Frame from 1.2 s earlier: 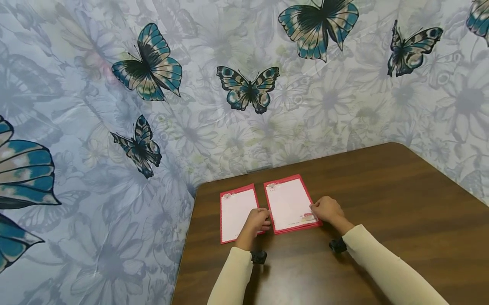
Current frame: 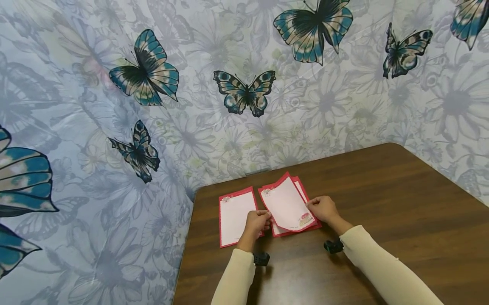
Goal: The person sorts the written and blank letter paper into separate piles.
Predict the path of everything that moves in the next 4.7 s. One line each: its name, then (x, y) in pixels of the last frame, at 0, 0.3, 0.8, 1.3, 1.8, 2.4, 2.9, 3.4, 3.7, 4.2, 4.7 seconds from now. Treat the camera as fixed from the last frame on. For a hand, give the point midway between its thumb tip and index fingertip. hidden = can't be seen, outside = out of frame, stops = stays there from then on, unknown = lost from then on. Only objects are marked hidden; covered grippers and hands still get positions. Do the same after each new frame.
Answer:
red-bordered letter paper: (287, 205) (290, 202) (319, 193) (343, 191) (346, 195) stops
left hand: (271, 214) (275, 213) (300, 205) (326, 204) (328, 208) (322, 202) (277, 195) (266, 212) stops
right hand: (309, 207) (313, 205) (345, 200) (373, 198) (377, 202) (376, 203) (353, 191) (318, 209) (313, 214) (307, 204) (309, 205)

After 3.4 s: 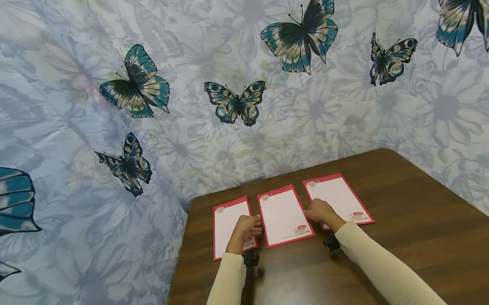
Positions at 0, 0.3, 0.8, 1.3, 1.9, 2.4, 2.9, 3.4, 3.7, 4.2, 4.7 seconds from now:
red-bordered letter paper: (284, 216) (284, 216) (280, 217) (280, 215) (279, 209) (272, 205) (260, 210) (233, 222) (233, 226) (232, 228) (236, 229)
left hand: (259, 220) (261, 222) (261, 222) (259, 223) (258, 222) (257, 220) (241, 223) (215, 231) (213, 235) (211, 239) (213, 232)
right hand: (310, 216) (305, 221) (300, 211) (301, 211) (298, 204) (294, 203) (280, 206) (255, 220) (253, 227) (254, 230) (261, 222)

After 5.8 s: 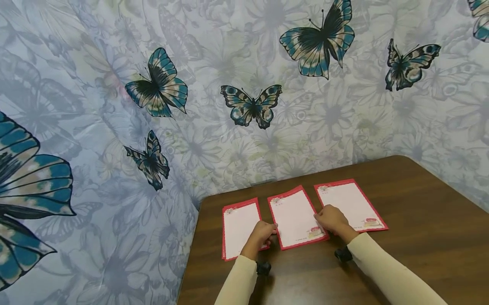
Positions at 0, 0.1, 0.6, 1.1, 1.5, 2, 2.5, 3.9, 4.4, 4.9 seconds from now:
red-bordered letter paper: (296, 218) (296, 218) (301, 216) (321, 208) (351, 204) (360, 207) (355, 204) stops
left hand: (278, 230) (278, 230) (277, 230) (296, 220) (324, 214) (336, 217) (329, 209) (281, 220) stops
right hand: (319, 222) (318, 220) (322, 215) (347, 212) (377, 208) (385, 208) (388, 203) (324, 219) (319, 217) (320, 217)

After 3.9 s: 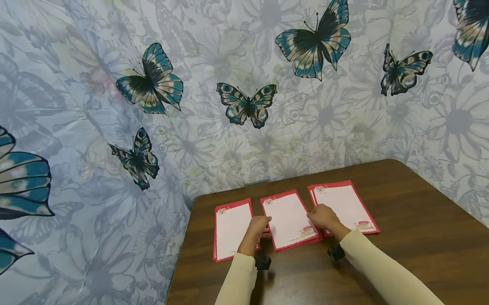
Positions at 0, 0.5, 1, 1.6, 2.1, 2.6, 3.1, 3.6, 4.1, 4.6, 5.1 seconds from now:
red-bordered letter paper: (290, 220) (288, 219) (288, 217) (284, 210) (263, 215) (238, 225) (234, 228) stops
left hand: (270, 219) (269, 220) (267, 220) (262, 217) (242, 221) (218, 230) (213, 232) (214, 231) (212, 231) (230, 223) (264, 226)
right hand: (312, 221) (308, 218) (309, 218) (306, 210) (284, 216) (260, 229) (254, 233) (256, 234) (255, 234) (277, 215) (309, 214)

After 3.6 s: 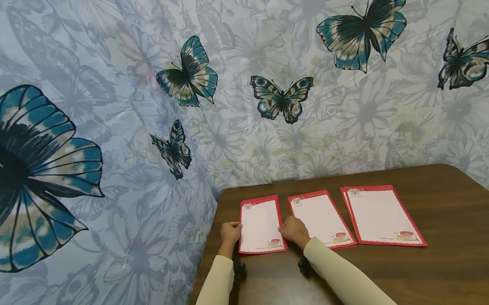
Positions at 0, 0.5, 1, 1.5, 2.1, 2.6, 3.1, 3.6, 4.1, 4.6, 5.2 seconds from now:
red-bordered letter paper: (321, 219) (321, 219) (321, 219) (321, 219) (324, 222) (326, 221) (343, 219) (364, 214) (379, 213) (385, 215) (384, 217)
left hand: (240, 226) (238, 225) (256, 219) (291, 227) (294, 226) (299, 223) (317, 227) (335, 222) (349, 222) (356, 222) (350, 220)
right hand: (282, 233) (282, 233) (306, 216) (342, 219) (340, 219) (342, 218) (361, 218) (387, 212) (407, 211) (411, 212) (401, 208)

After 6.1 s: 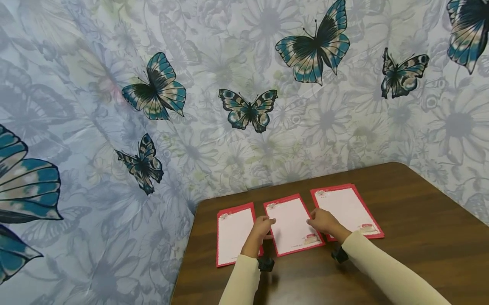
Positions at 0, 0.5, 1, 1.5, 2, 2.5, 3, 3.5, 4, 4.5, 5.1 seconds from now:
red-bordered letter paper: (293, 225) (285, 229) (286, 226) (280, 218) (255, 223) (236, 231) stops
red-bordered letter paper: hidden hidden hidden (282, 235) (282, 235) (282, 235) (282, 235) (282, 235) (282, 235) (282, 235) (293, 222)
left hand: (273, 219) (272, 222) (269, 223) (260, 221) (236, 224) (216, 232) (217, 234) (216, 232) (258, 223) (274, 224) (270, 222)
right hand: (311, 221) (306, 214) (306, 216) (299, 208) (277, 217) (256, 231) (256, 235) (260, 231) (302, 216) (312, 216) (308, 215)

